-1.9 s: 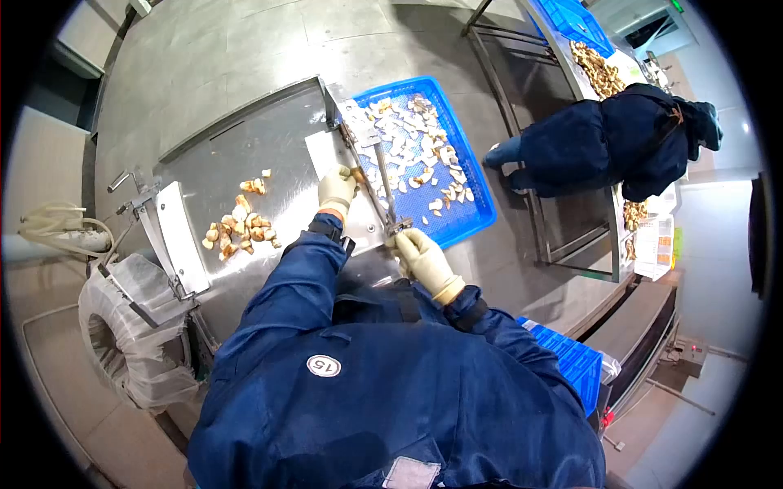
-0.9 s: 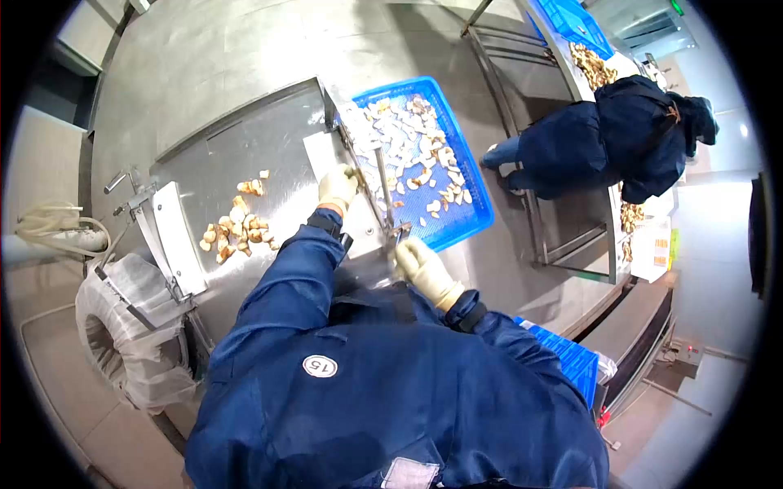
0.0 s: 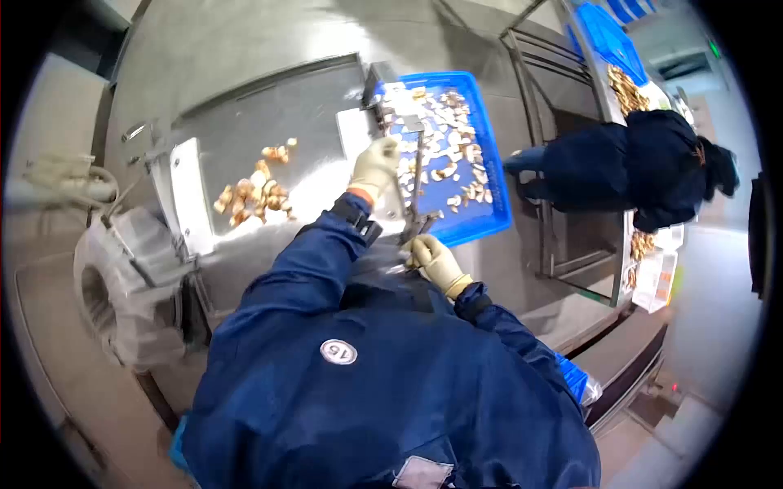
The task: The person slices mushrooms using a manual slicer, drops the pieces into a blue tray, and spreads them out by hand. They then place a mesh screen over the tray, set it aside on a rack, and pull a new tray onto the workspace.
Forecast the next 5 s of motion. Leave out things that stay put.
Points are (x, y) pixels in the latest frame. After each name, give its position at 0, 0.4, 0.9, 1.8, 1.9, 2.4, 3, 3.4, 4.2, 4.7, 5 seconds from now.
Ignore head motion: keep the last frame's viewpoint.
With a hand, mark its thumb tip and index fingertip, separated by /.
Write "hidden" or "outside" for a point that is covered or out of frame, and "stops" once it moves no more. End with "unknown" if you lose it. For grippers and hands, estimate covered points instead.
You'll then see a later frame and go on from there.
brown and white mushroom: hidden hidden (279, 207) (384, 159) (384, 157) (386, 160) (386, 158) (386, 158) hidden hidden hidden
left hand: (393, 151)/(393, 148) (261, 209)/(262, 206) (291, 209)/(282, 212) (385, 160)/(380, 161) (381, 158)/(377, 158) (383, 162)/(382, 161) (386, 158)/(383, 158) (384, 159)/(381, 158) (369, 156)/(370, 147) (233, 240)/(229, 235) (244, 219)/(234, 217)
right hand: (414, 242)/(407, 247) (414, 241)/(407, 250) (416, 241)/(408, 246) (416, 240)/(409, 245) (424, 227)/(416, 234) (432, 218)/(423, 227) (414, 241)/(410, 247) (423, 230)/(415, 241) (413, 242)/(406, 249) stops

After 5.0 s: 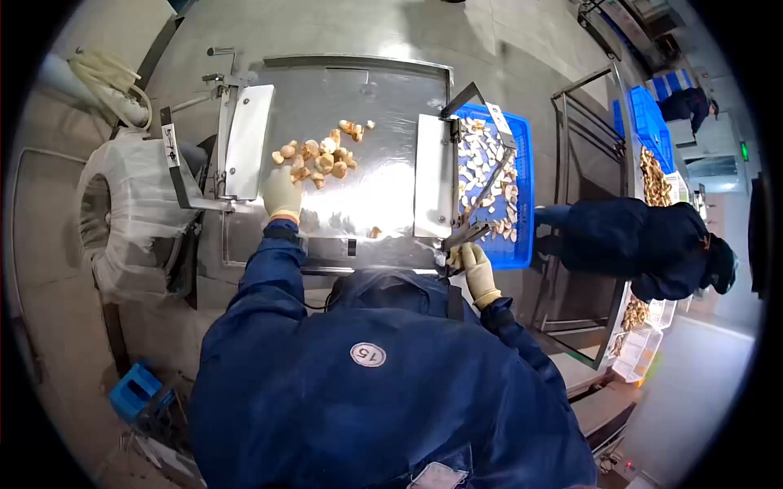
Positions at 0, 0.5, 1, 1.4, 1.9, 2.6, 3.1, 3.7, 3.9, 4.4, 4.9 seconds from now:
brown and white mushroom: (298, 175) (422, 167) (448, 168) (447, 169) (447, 169) (450, 167) hidden hidden hidden hidden hidden
brown and white mushroom: (298, 163) (298, 163) (298, 163) (298, 163) (298, 163) (298, 163) (298, 163) (298, 163) (298, 163) (309, 167) (444, 168)
left hand: (298, 179)/(289, 174) (423, 172)/(411, 168) (444, 168)/(442, 165) (445, 172)/(441, 168) (442, 168)/(440, 166) (448, 168)/(444, 166) (445, 161)/(440, 167) (364, 170)/(362, 167) (285, 165)/(281, 165) (322, 167)/(321, 157) (449, 173)/(441, 168)
right hand: (464, 244)/(452, 252) (464, 243)/(456, 249) (476, 236)/(468, 240) (461, 243)/(456, 250) (486, 225)/(476, 237) (466, 239)/(461, 244) (457, 249)/(452, 251) (457, 247)/(449, 249) (458, 247)/(450, 249) (458, 247)/(455, 246) (467, 248)/(466, 243)

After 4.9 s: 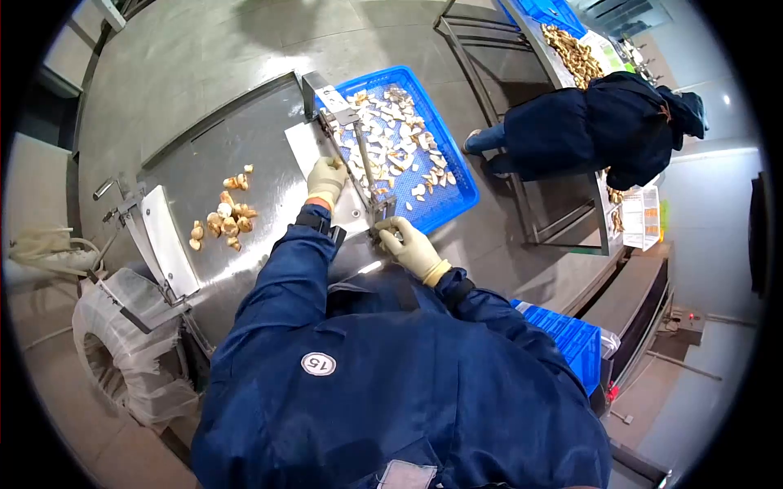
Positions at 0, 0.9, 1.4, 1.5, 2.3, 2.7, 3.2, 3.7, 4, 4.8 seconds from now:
brown and white mushroom: (194, 243) (194, 243) (194, 243) (194, 243) (194, 243) (185, 242) (252, 201) (335, 160) (339, 169) (341, 170)
left hand: (342, 166)/(334, 165) (336, 164)/(335, 161) (337, 165)/(337, 163) (336, 162)/(338, 163) (200, 239)/(200, 234) (192, 243)/(184, 240) (247, 219)/(243, 212) (338, 157)/(331, 159) (337, 167)/(335, 168) (340, 166)/(337, 166)
right hand: (381, 234)/(381, 228) (383, 206)/(379, 211) (381, 225)/(378, 226) (380, 237)/(376, 241) (379, 237)/(375, 237) (379, 234)/(376, 235) (381, 234)/(378, 235) (381, 232)/(377, 232) (380, 228)/(376, 231) (382, 224)/(378, 229)

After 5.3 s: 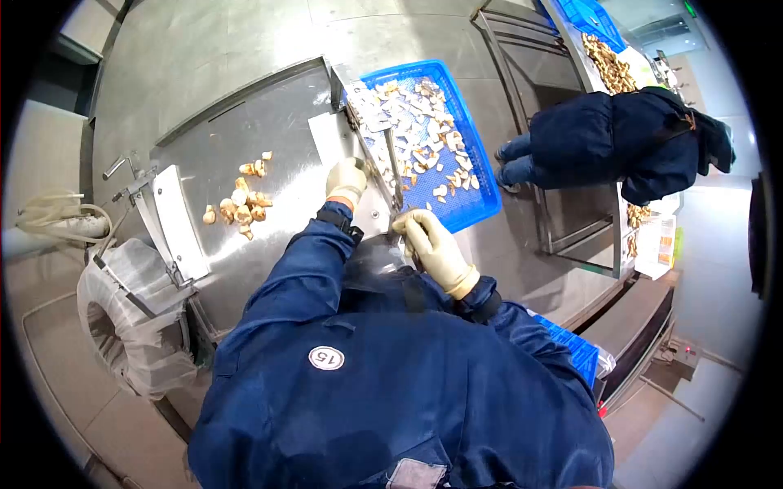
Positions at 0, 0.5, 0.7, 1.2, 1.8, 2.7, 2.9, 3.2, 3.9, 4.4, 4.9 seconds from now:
brown and white mushroom: (209, 215) (209, 215) (209, 215) (210, 213) (344, 163) (365, 169) (366, 166) (367, 165) (366, 163) (366, 162) hidden
left hand: (364, 166)/(362, 168) (369, 155)/(367, 156) (355, 174)/(349, 168) (211, 216)/(206, 210) (347, 162)/(348, 167) (366, 167)/(358, 169) (368, 166)/(359, 168) (367, 164)/(357, 165) (363, 163)/(360, 161) (365, 165)/(359, 162) (361, 152)/(360, 153)
right hand: (408, 224)/(398, 227) (399, 246)/(395, 244) (399, 245)/(395, 242) (398, 245)/(394, 242) (400, 242)/(396, 240) (397, 247)/(394, 246) (406, 227)/(399, 229) (405, 231)/(397, 229) (402, 237)/(396, 240) (407, 224)/(399, 226) (400, 243)/(392, 242)

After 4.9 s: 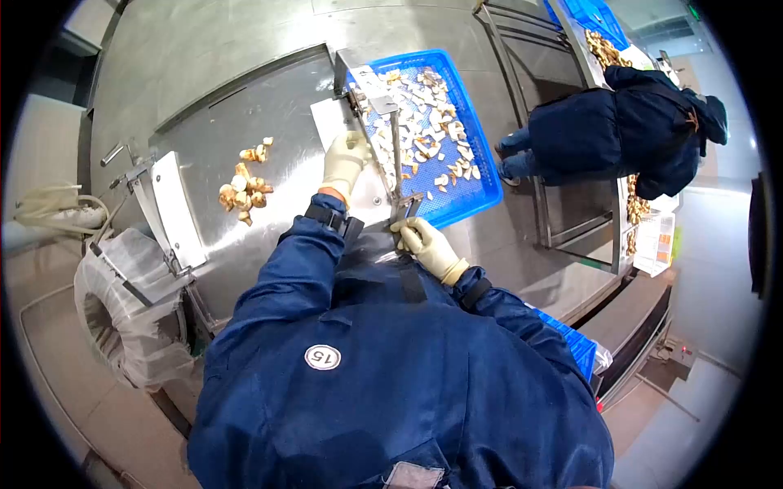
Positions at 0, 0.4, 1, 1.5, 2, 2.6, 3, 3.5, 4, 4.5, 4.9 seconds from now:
brown and white mushroom: (245, 218) (246, 219) (245, 219) (365, 147) (367, 147) (368, 151) (366, 153) hidden hidden hidden hidden
small mushroom piece: (313, 244) (313, 244) (313, 244) (313, 244) (313, 244) (313, 244) (313, 244) (313, 244) (319, 226) (363, 142) (365, 149)
left hand: (364, 138)/(362, 139) (249, 215)/(245, 214) (256, 216)/(249, 211) (370, 145)/(361, 141) (366, 147)/(360, 147) (367, 145)/(362, 144) (365, 144)/(368, 148) (275, 176)/(276, 169) (322, 230)/(322, 224) (369, 143)/(362, 135) (358, 147)/(355, 139)
right hand: (403, 230)/(395, 229) (402, 230)/(395, 230) (402, 228)/(397, 228) (405, 229)/(402, 228) (411, 203)/(404, 204) (405, 228)/(399, 222) (403, 235)/(397, 227) (403, 235)/(397, 228) (402, 234)/(398, 230) (404, 234)/(400, 228) (407, 218)/(402, 215)

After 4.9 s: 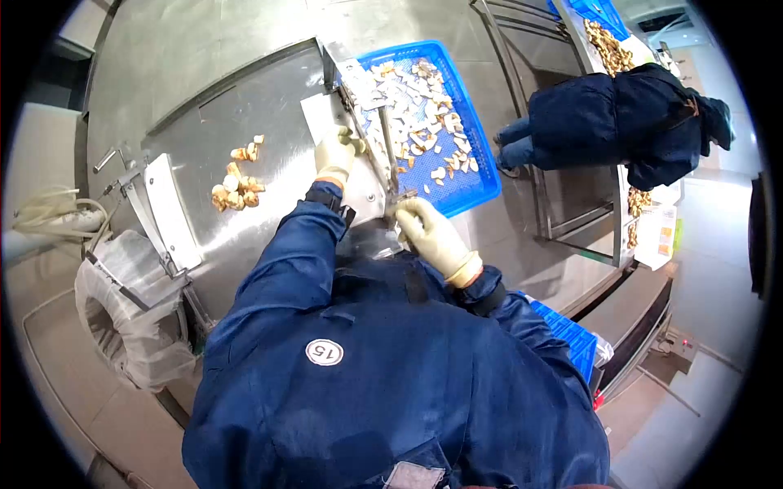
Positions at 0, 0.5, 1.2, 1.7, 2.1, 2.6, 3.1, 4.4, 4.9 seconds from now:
brown and white mushroom: (219, 200) (219, 200) (219, 200) (219, 200) (219, 200) (219, 200) (216, 201) (357, 145) (358, 147)
left hand: (350, 142)/(347, 135) (357, 141)/(349, 133) (356, 142)/(349, 132) (355, 145)/(349, 134) (357, 135)/(354, 135) (267, 193)/(268, 192) (223, 196)/(217, 199) (355, 142)/(353, 144) (356, 145)/(356, 144)
right hand: (400, 216)/(395, 213) (404, 218)/(394, 211) (402, 220)/(394, 219) (401, 214)/(395, 211) (397, 235)/(393, 229) (396, 232)/(392, 226) (397, 233)/(393, 225) (408, 201)/(398, 203) (403, 203)/(396, 213)

